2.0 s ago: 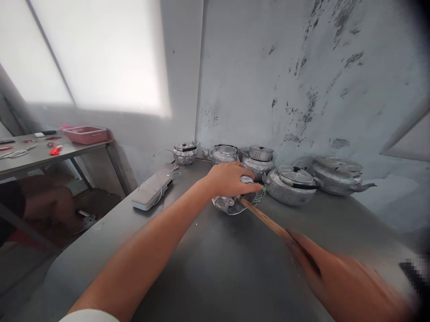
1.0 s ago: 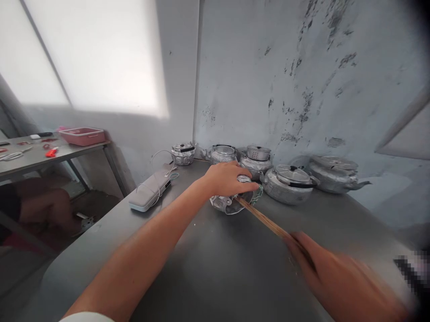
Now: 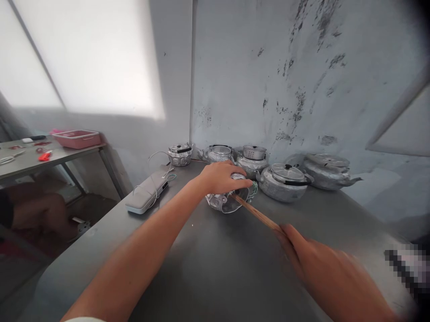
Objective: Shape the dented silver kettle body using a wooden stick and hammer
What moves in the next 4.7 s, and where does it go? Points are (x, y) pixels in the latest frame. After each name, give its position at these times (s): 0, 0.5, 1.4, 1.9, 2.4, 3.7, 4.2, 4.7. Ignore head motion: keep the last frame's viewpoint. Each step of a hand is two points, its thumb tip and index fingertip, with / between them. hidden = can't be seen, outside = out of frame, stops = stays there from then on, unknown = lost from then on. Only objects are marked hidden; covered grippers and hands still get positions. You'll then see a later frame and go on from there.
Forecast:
wooden-handled hammer: (266, 221) (262, 222) (261, 222) (262, 224) (266, 224) (259, 228) (246, 226) (248, 225)
right hand: (281, 239)/(287, 248) (273, 237)/(281, 241) (273, 235)/(283, 242) (274, 237)/(286, 249) (278, 235)/(289, 248) (270, 239)/(269, 247) (247, 232)/(243, 241) (250, 230)/(245, 233)

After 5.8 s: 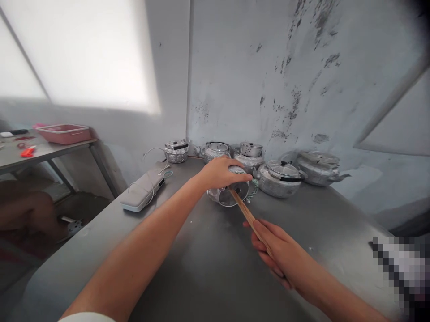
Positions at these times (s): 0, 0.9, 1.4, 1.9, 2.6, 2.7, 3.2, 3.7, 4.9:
left hand: (252, 178)/(245, 169) (253, 179)/(245, 169) (255, 182)/(245, 171) (254, 182)/(245, 172) (255, 181)/(244, 171) (254, 181)/(244, 171) (254, 181)/(245, 171) (254, 181)/(245, 170) (256, 186)/(250, 174)
right hand: (250, 221)/(244, 228) (248, 226)/(246, 233) (258, 234)/(253, 246) unknown

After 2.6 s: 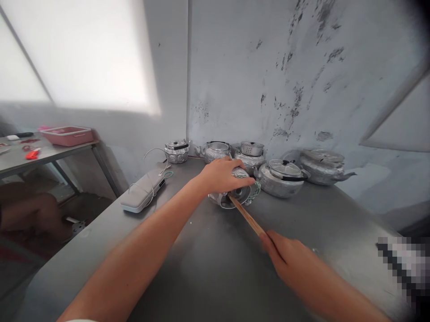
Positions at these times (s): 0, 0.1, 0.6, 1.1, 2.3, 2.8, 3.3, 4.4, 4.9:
dented silver kettle: (232, 191) (232, 191) (232, 190) (233, 190) (238, 192) (238, 192) (226, 182) (228, 192) (229, 192)
wooden-handled hammer: (253, 224) (253, 224) (251, 223) (254, 221) (255, 221) (255, 221) (269, 206) (264, 213) (261, 216)
left hand: (255, 181)/(245, 170) (255, 181)/(245, 170) (255, 181)/(245, 170) (255, 180)/(245, 170) (256, 186)/(250, 174) (256, 185)/(249, 173) (235, 166)/(232, 164) (246, 188)/(244, 174) (255, 191)/(244, 176)
right hand: (265, 234)/(266, 257) (265, 236)/(265, 260) (263, 235)/(265, 251) (267, 236)/(267, 248) (262, 230)/(265, 242) (263, 232)/(265, 244) (282, 219)/(288, 227) (277, 225)/(274, 229) (273, 228)/(271, 233)

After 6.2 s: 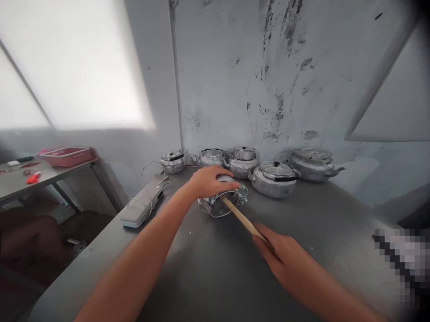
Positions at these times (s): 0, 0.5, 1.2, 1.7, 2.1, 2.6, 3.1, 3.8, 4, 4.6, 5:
dented silver kettle: (221, 197) (220, 196) (219, 197) (220, 196) (220, 196) (221, 196) (222, 197) (217, 195) (209, 197) (207, 200) (206, 203)
left hand: (241, 185)/(235, 179) (238, 180)/(233, 177) (238, 181)/(233, 177) (238, 182)/(234, 177) (238, 182)/(234, 177) (238, 181)/(234, 178) (239, 182)/(235, 178) (233, 182)/(227, 175) (224, 180)/(223, 169) (232, 185)/(223, 178) (229, 189)/(221, 175)
right hand: (254, 236)/(249, 243) (255, 237)/(250, 246) (252, 234)/(244, 237) (251, 233)/(243, 236) (250, 232)/(245, 238) (249, 230)/(247, 240) (253, 229)/(256, 243) (257, 226)/(271, 243) (261, 230)/(268, 233) (263, 234)/(273, 237) (265, 231)/(271, 233)

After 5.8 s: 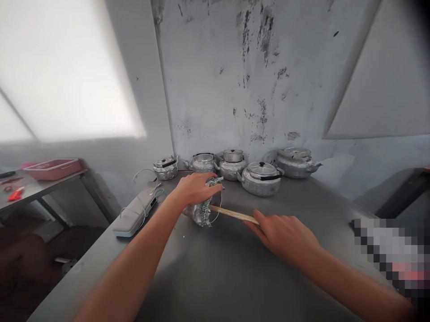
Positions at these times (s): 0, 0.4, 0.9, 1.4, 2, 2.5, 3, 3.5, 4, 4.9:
right hand: (249, 222)/(261, 227) (249, 226)/(258, 231) (268, 237)/(235, 215) (271, 238)/(234, 218) (272, 239)/(235, 217) (274, 238)/(237, 217) (271, 238)/(238, 219) (273, 237)/(241, 217) (271, 235)/(241, 216) (270, 232)/(241, 214)

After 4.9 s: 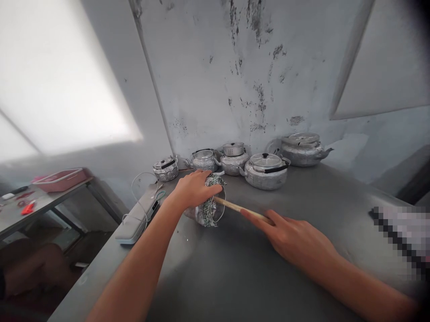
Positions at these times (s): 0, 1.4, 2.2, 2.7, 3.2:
right hand: (277, 228)/(244, 211) (261, 222)/(254, 209) (262, 222)/(256, 208) (262, 220)/(261, 210) (262, 219)/(262, 212)

